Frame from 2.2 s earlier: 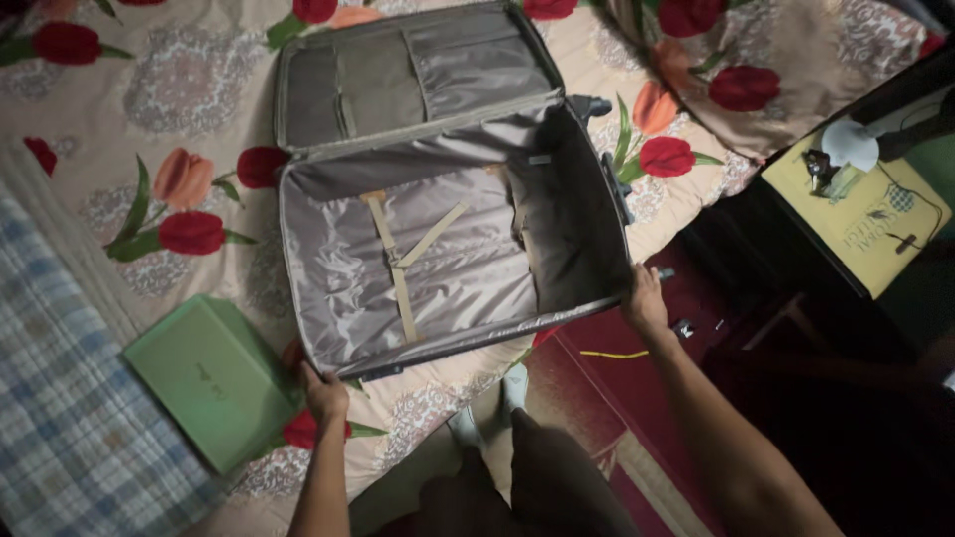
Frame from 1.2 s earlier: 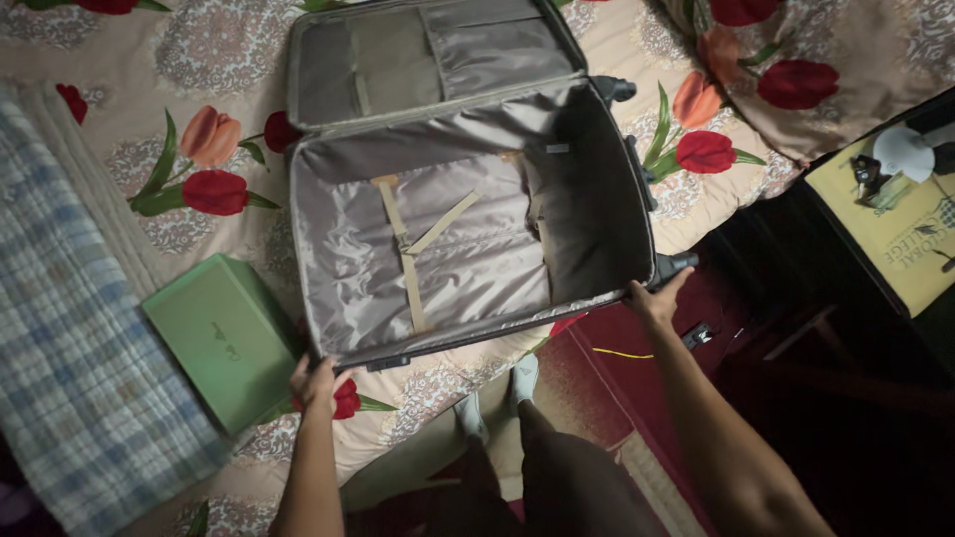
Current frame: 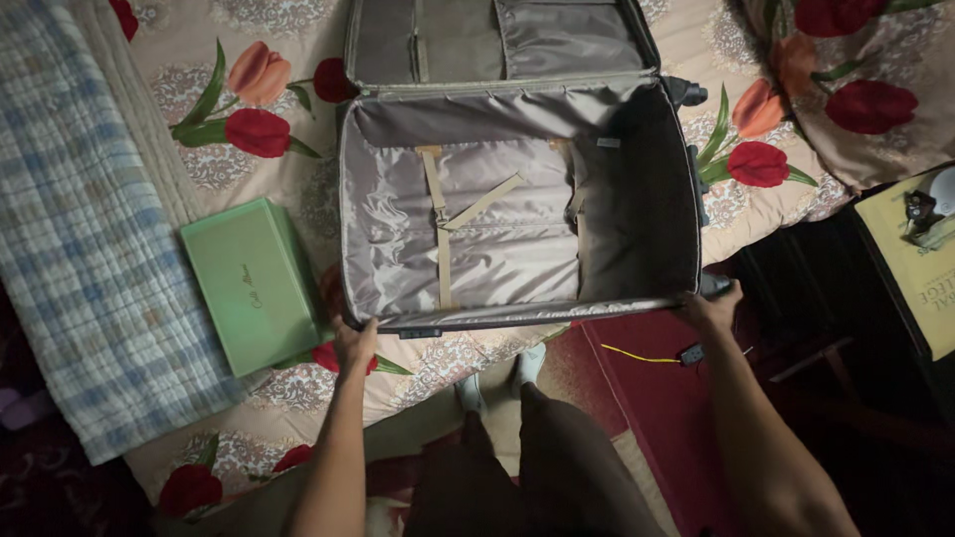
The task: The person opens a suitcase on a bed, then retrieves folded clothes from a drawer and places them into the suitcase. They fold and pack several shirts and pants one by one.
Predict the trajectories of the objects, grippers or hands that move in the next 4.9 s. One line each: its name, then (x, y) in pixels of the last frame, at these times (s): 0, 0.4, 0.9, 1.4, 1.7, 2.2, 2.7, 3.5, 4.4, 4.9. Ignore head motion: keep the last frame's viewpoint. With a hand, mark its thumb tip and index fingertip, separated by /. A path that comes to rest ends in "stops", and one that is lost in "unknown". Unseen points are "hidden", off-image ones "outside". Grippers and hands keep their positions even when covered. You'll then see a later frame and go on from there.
gray wheeled suitcase: (515, 149) (509, 163) (502, 157) (506, 145) (504, 142) (503, 157) (427, 299) stops
left hand: (377, 318)/(338, 310) (457, 337)/(459, 318) (470, 339)/(479, 326) (517, 290)/(508, 278) (507, 334)/(505, 310) (526, 331)/(522, 323) (532, 305)/(519, 295) (497, 243)/(474, 203) (440, 399)/(435, 384) (438, 377)/(457, 352)
right hand: (678, 290)/(730, 275) (607, 320)/(612, 298) (607, 322)/(613, 309) (549, 295)/(546, 292) (558, 320)/(555, 306) (596, 313)/(582, 313) (559, 275)/(559, 274) (531, 253)/(545, 207) (497, 359)/(494, 329) (504, 413)/(503, 399)

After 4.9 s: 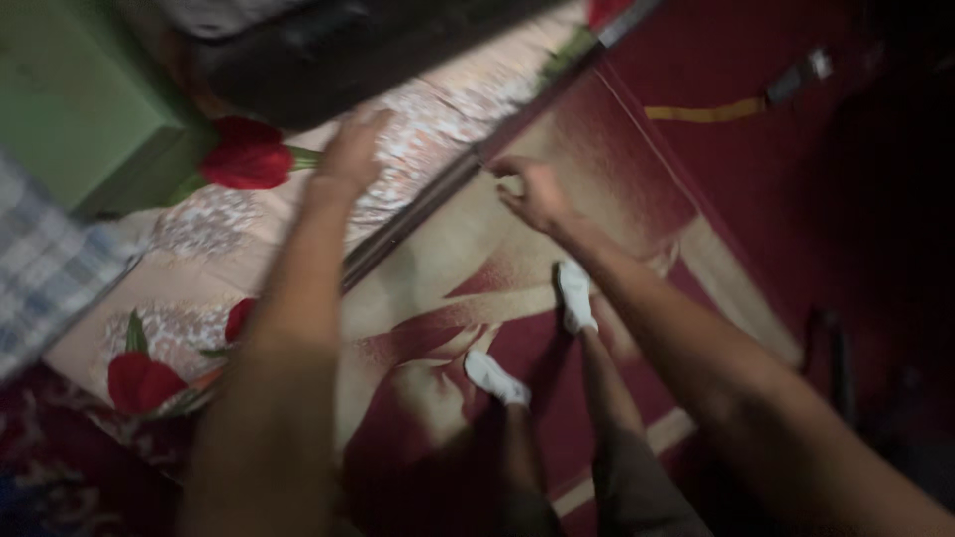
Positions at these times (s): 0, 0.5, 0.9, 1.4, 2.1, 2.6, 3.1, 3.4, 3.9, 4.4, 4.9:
wooden drawer: (418, 216) (418, 216) (418, 216) (406, 221) (403, 243) (431, 255) (415, 271) stops
black garment: hidden hidden hidden hidden (414, 232) (414, 232) (446, 281) (427, 297) (395, 293) (393, 20) outside
left hand: (373, 164)/(390, 110) (372, 173)/(395, 114) (376, 189)/(379, 151) (374, 183)/(376, 147) (372, 179)/(373, 145) (373, 169)/(371, 137) (386, 166)/(376, 131) (360, 193)/(355, 162) (291, 324)/(276, 287) unknown
right hand: (500, 192)/(492, 168) (469, 222)/(465, 222) (390, 243)/(388, 235) (390, 242)/(393, 235) (427, 271)/(421, 270) (476, 313)/(476, 313) (445, 276)/(440, 258) (448, 305)/(452, 292) (405, 337)/(406, 300) unknown

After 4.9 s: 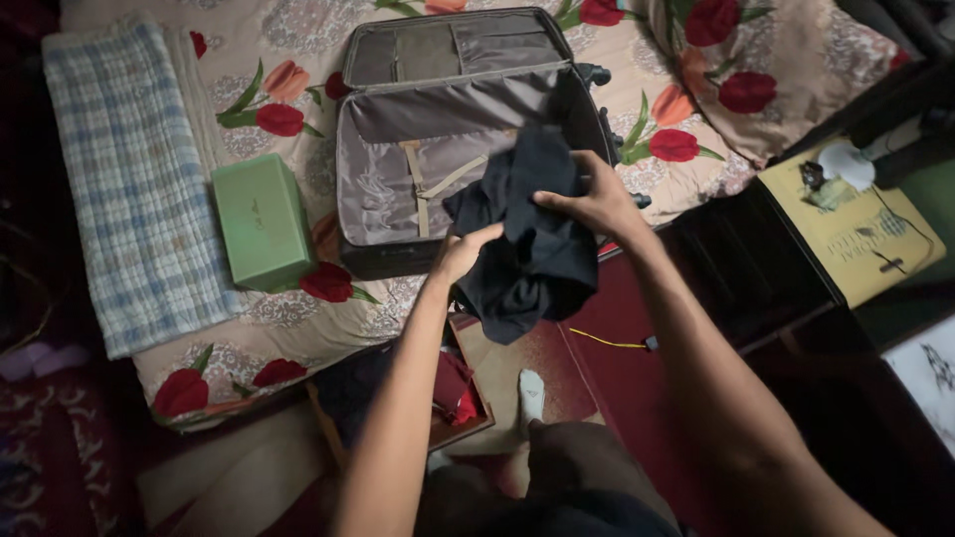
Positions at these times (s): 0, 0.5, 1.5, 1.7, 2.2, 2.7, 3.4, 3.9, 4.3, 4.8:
black garment: (522, 239) (551, 212) (396, 166) (382, 172) (381, 237) (397, 234) stops
maroon shirt with white trim: (451, 385) (451, 385) (451, 385) (451, 385) (451, 385) (451, 385) (461, 383) (444, 368) (467, 334) (494, 276)
left hand: (500, 214)/(506, 203) (563, 202)/(527, 156) (378, 183)/(374, 190) (369, 191)/(362, 197) (392, 259)/(382, 250) (395, 269)/(389, 263) (455, 376)/(454, 370) (466, 377)/(462, 368) (466, 361)/(452, 346) (446, 313)/(436, 307)
right hand: (541, 195)/(563, 156) (574, 207)/(539, 202) (432, 176)/(433, 173) (414, 181)/(415, 174) (423, 267)/(421, 243) (417, 247)/(423, 250) (433, 250)/(444, 254) (458, 336)/(444, 331) (494, 340)/(496, 322) (563, 284)/(560, 264)

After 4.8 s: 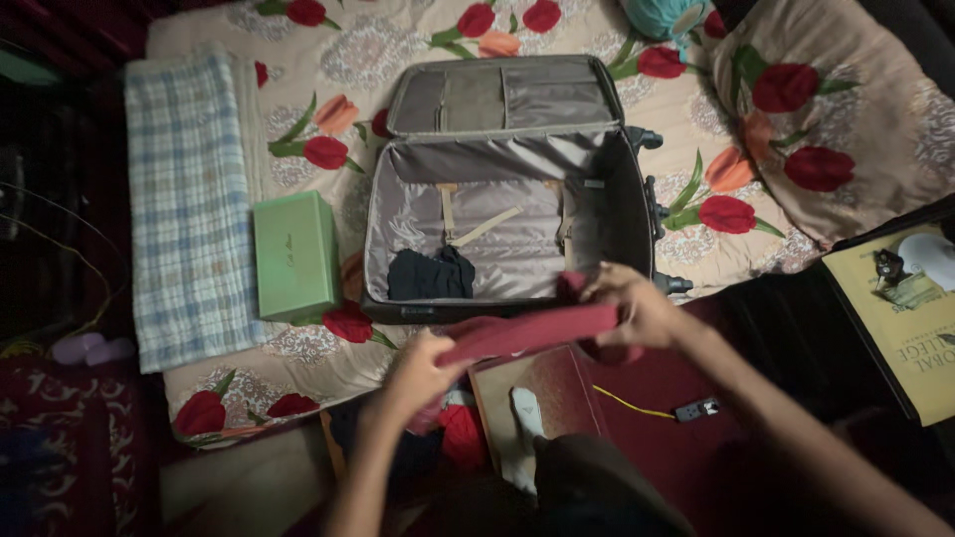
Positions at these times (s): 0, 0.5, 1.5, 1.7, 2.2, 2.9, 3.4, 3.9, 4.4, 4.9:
maroon shirt with white trim: (522, 331) (516, 284) (484, 88) (467, 45) (529, 118) (481, 137) (503, 87) (509, 113) (521, 54) (517, 106)
left hand: (465, 366)/(454, 358) (380, 279)/(355, 266) (323, 61)/(328, 52) (296, 10)/(289, 25) (502, 43)/(498, 78) (478, 58)/(496, 70) (449, 85)/(447, 60) (433, 39)/(428, 49) (525, 46)/(519, 54) (479, 79)/(465, 0)
right hand: (599, 347)/(598, 324) (642, 268)/(633, 243) (697, 70)/(688, 60) (757, 15)/(750, 17) (615, 69)/(609, 95) (537, 131)/(553, 75) (566, 117)/(585, 111) (606, 49)/(622, 76) (564, 39)/(571, 42) (564, 97)/(557, 49)

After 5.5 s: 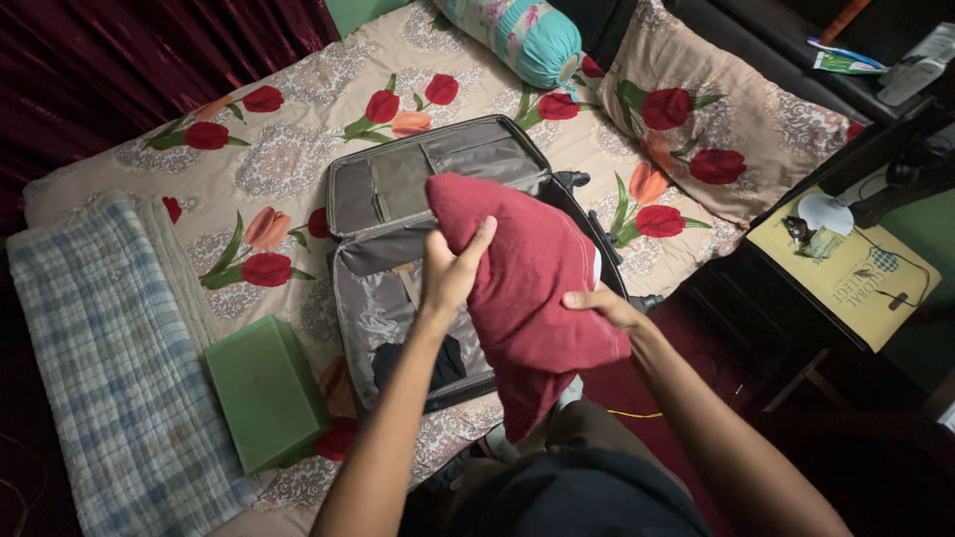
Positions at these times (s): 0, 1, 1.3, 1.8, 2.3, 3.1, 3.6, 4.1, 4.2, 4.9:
maroon shirt with white trim: (530, 291) (500, 286) (484, 331) (481, 351) (419, 323) (402, 344) stops
left hand: (490, 224)/(488, 233) (485, 284)/(466, 255) (459, 300)/(430, 303) (467, 339)/(431, 317) (432, 372)/(415, 366) (469, 385)/(463, 380) (488, 415)/(477, 393) outside outside (480, 507)/(477, 507)
right hand: (570, 297)/(548, 273) (528, 288)/(525, 235) (501, 324)/(488, 316) (467, 331)/(472, 329) (410, 295)/(415, 284) (495, 384)/(493, 364) (517, 401)/(516, 380) (506, 404)/(492, 382) (503, 403)/(491, 381) (461, 381)/(457, 375)

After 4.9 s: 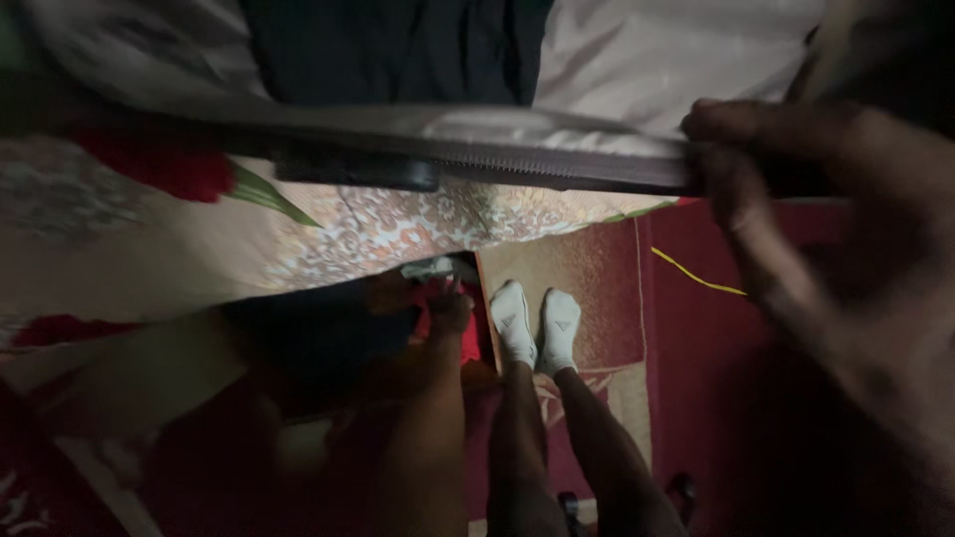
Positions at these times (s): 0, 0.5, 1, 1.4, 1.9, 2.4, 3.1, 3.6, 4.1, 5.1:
bright red shirt: (451, 321) (435, 350) outside hidden hidden hidden hidden hidden hidden hidden
left hand: (470, 287)/(464, 283) (448, 323)/(445, 314) (416, 390)/(405, 357) outside unknown
right hand: (724, 174)/(721, 126) (630, 179)/(618, 154) (576, 516)/(556, 440) outside unknown

